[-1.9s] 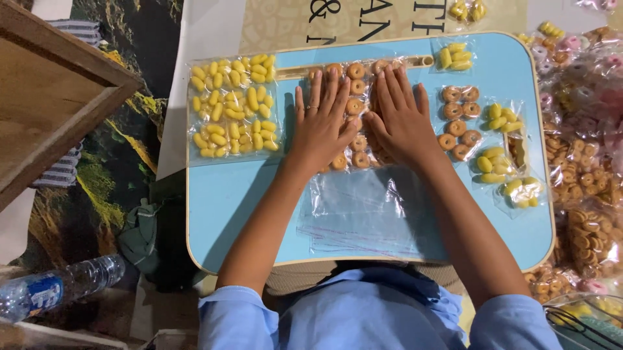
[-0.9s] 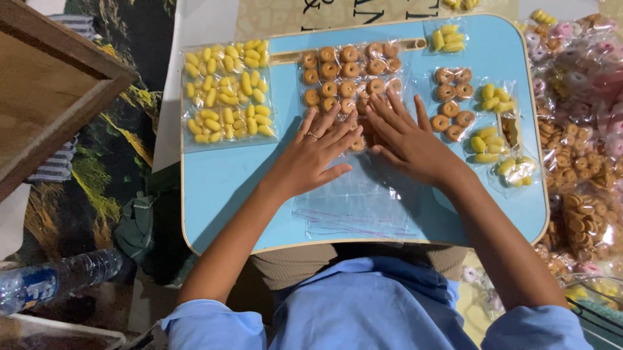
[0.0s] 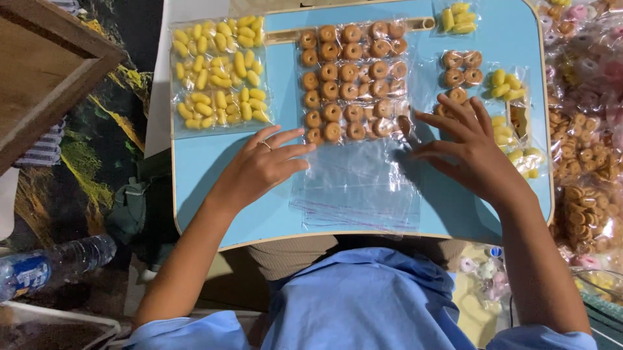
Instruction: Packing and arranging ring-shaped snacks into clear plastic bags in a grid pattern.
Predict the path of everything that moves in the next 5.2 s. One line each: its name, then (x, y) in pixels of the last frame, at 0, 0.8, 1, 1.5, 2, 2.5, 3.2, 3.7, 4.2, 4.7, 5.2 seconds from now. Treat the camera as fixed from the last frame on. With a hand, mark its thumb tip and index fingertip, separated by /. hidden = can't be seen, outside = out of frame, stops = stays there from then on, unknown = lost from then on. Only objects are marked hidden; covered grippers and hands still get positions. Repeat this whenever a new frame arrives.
left hand: (295, 167)/(304, 164) (298, 166)/(306, 165) (300, 165)/(306, 160) (304, 158)/(306, 152) (306, 138)/(299, 134) (307, 127)/(298, 129) (308, 126)/(298, 129) (367, 151)/(385, 122) (383, 176)/(384, 139) (373, 168)/(373, 115) (358, 158)/(352, 106)
right hand: (426, 167)/(417, 158) (424, 169)/(416, 160) (424, 165)/(419, 156) (424, 158)/(419, 148) (421, 128)/(421, 125) (415, 117)/(417, 117) (412, 116)/(414, 115) (411, 115)/(419, 107) (405, 125)/(396, 98) (391, 140)/(388, 101) (380, 149)/(373, 110)

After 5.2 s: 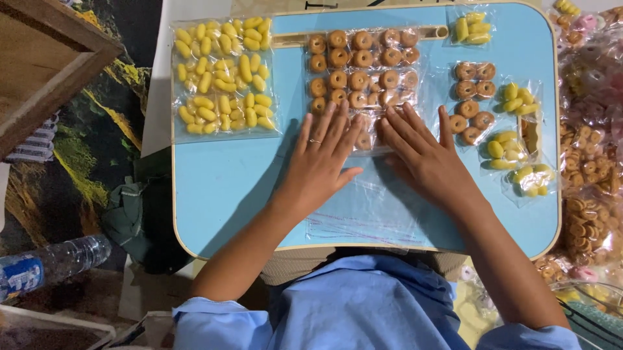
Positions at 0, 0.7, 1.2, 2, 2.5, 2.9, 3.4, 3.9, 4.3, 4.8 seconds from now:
large clear bag of ring snacks in a grid: (363, 89) (363, 90) (363, 87) (361, 90) (358, 84) (357, 62) (449, 25) (471, 28) (414, 40) (343, 79)
left hand: (362, 165)/(359, 114) (324, 157)/(335, 103) (315, 151)/(333, 99) (314, 150)/(314, 137) (324, 125)/(313, 112) (318, 118)/(285, 70) (402, 122)/(378, 86) (431, 90)/(411, 101) (393, 84)/(383, 76) (322, 105)/(311, 92)
right hand: (386, 157)/(381, 118) (390, 159)/(381, 118) (367, 153)/(339, 124) (358, 153)/(334, 128) (349, 123)/(334, 99) (379, 102)/(371, 77) (489, 56)/(521, 37) (524, 83)/(525, 66) (479, 83)/(457, 65) (429, 115)/(433, 116)

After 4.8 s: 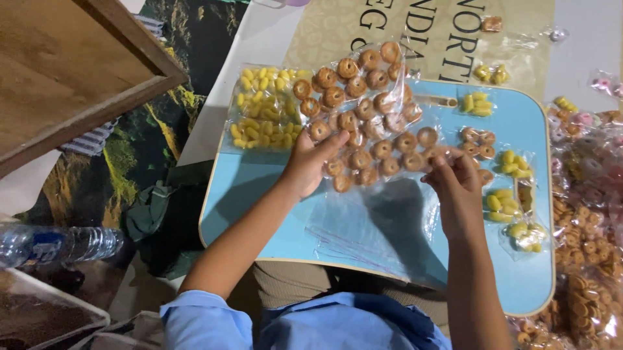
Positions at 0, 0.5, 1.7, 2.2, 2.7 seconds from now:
large clear bag of ring snacks in a grid: (368, 119) (259, 83) (272, 103) stops
left hand: (349, 132)/(342, 123) (236, 82)/(228, 68) (252, 89)/(234, 59) (255, 89)/(240, 61) (272, 83)/(260, 55)
right hand: (434, 156)/(438, 159) (316, 143)/(322, 127) (315, 154)/(316, 127) (315, 157)/(315, 129) (316, 151)/(320, 128)

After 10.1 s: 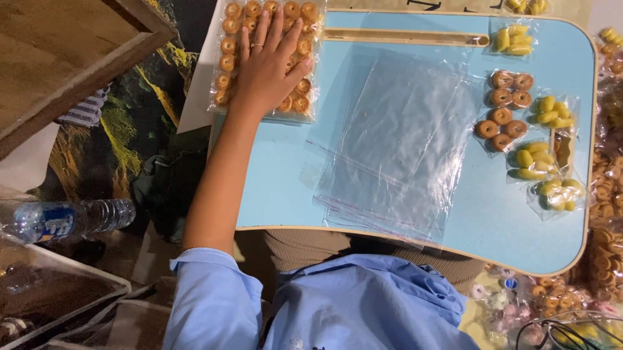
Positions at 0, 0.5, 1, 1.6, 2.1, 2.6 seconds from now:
left hand: (309, 60)/(299, 20) (302, 48)/(296, 13) (367, 153)/(387, 119) (385, 173)/(399, 133) (385, 170)/(399, 135) (388, 168)/(400, 132)

